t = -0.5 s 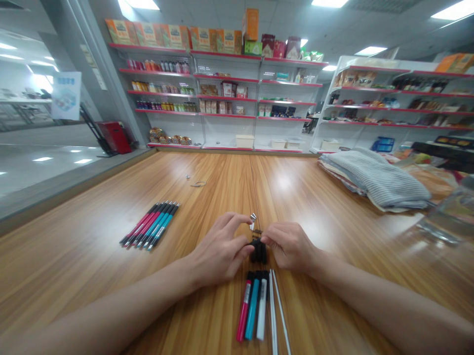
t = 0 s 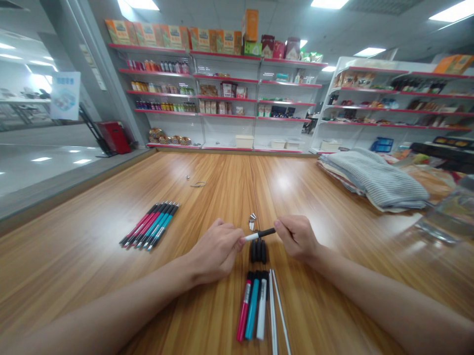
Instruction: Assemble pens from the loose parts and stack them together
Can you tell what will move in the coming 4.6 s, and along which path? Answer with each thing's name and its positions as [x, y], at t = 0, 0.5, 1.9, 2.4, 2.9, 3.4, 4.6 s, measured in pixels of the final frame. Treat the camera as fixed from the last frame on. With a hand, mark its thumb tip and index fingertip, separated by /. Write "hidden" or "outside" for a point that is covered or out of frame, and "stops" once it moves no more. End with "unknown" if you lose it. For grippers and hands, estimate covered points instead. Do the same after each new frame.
white pen with black grip: [252, 237] [253, 227] [250, 229] [251, 229] [249, 224] [238, 227] [229, 240]
left hand: [243, 241]/[239, 252] [239, 228]/[235, 242] [234, 223]/[228, 240] [237, 230]/[233, 240] [238, 228]/[237, 234] [229, 213]/[225, 204] [232, 217]/[234, 205]
right hand: [277, 225]/[288, 240] [275, 218]/[288, 234] [276, 228]/[282, 238] [277, 227]/[287, 240] [278, 221]/[292, 236] [263, 246]/[278, 254] [265, 239]/[281, 251]

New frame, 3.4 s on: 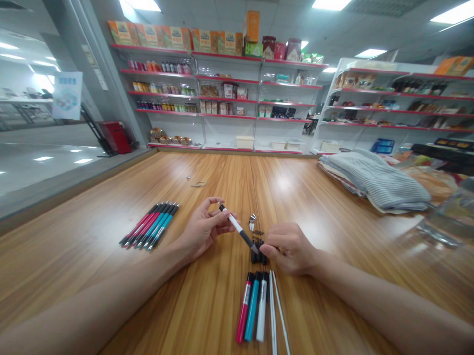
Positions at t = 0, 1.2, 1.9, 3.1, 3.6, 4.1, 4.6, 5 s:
white pen with black grip: [238, 228] [230, 241] [224, 209] hidden [133, 222] stops
left hand: [229, 214]/[225, 204] [233, 218]/[234, 206] [219, 207]/[216, 204] unknown
right hand: [264, 247]/[278, 256] [265, 240]/[281, 252] [265, 240]/[282, 252] [268, 225]/[283, 238] [269, 226]/[283, 239] [269, 226]/[281, 240] [268, 227]/[271, 235] [267, 228]/[271, 237]

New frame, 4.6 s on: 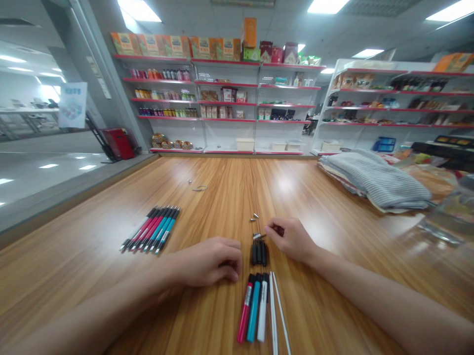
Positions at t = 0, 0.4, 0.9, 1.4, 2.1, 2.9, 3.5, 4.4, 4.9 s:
red pen barrel: [245, 309] [245, 309] [244, 306] [235, 294] [241, 262] [241, 263] [240, 264] [214, 212] [229, 225]
left hand: [239, 277]/[239, 280] [237, 245]/[241, 248] [247, 296]/[245, 283] [229, 281]/[245, 283] [232, 253]/[242, 254] [233, 255]/[256, 253] [230, 260]/[251, 257] [216, 211]/[216, 210] [233, 229]/[233, 221]

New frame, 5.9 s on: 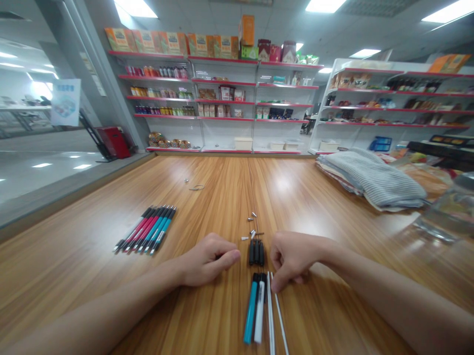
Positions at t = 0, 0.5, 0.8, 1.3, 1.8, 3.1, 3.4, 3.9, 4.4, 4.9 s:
red pen barrel: [228, 246] [227, 248] [233, 240] [235, 245] [237, 251] [234, 246] stops
thin white ink refill: [281, 316] [281, 316] [281, 316] [281, 316] [281, 316] [281, 316] [281, 313] [294, 307] [300, 312] [314, 296]
small silver pen tip: [244, 239] [244, 239] [244, 239] [248, 240] hidden [239, 253] stops
left hand: [239, 256]/[220, 268] [240, 250]/[234, 256] [241, 246]/[246, 233] [244, 245]/[248, 238] [244, 252]/[251, 246] [236, 251]/[234, 252] [231, 252]/[234, 251] [233, 251]/[234, 251] [231, 250]/[234, 251] [228, 250]/[234, 251]
right hand: [278, 296]/[289, 283] [278, 283]/[293, 278] [277, 277]/[290, 273] [262, 240]/[280, 244] [261, 239]/[279, 245] [263, 248]/[262, 249] [268, 275]/[286, 267] [273, 283]/[274, 269] [276, 286]/[267, 266] [288, 281]/[288, 272]

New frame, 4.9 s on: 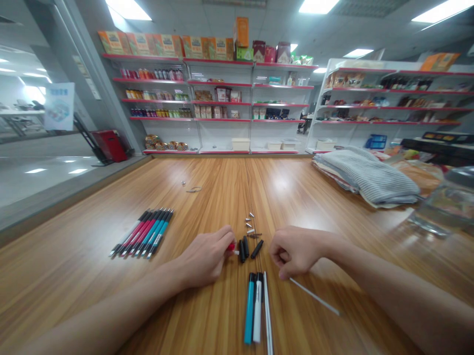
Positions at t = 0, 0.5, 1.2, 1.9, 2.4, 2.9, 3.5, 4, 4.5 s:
red pen barrel: [230, 247] [231, 248] [232, 247] [235, 243] [236, 242] [239, 243] hidden hidden hidden
thin white ink refill: [311, 294] hidden hidden hidden hidden [248, 242] [250, 244] [252, 245] [259, 237]
left hand: [226, 251]/[232, 252] [226, 253]/[234, 253] [229, 250]/[234, 251] [235, 246]/[238, 248] [235, 245]/[238, 248] [240, 248]/[246, 242] [244, 252]/[242, 257] [242, 252]/[240, 256] [243, 254]/[240, 261]
right hand: [286, 280]/[286, 271] [261, 245]/[265, 246] [260, 240]/[261, 243] [260, 249]/[253, 254] [252, 252]/[255, 255] [256, 246]/[254, 246] [257, 251]/[251, 249] [263, 249]/[246, 230] [263, 252]/[247, 222]

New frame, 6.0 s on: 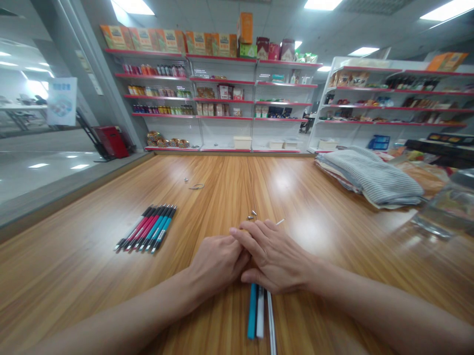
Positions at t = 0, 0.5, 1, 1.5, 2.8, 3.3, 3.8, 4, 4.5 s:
thin white ink refill: [278, 223] [255, 215] [267, 227] [265, 230] [262, 243] [253, 242] [249, 241] [249, 243] [248, 238]
left hand: [247, 248]/[246, 249] [234, 230]/[232, 241] [240, 238]/[244, 241] [240, 240]/[243, 243] [247, 251]/[247, 255] [248, 249]/[249, 253] [247, 245]/[248, 242] [247, 246]/[247, 242] [250, 245]/[248, 238]
right hand: [243, 279]/[232, 233] [251, 257]/[242, 234] [274, 226]/[266, 233] [273, 229]/[266, 239] [260, 247]/[259, 253] [262, 241]/[275, 254] [263, 242]/[258, 242] [261, 244]/[265, 251] [260, 237]/[263, 244]

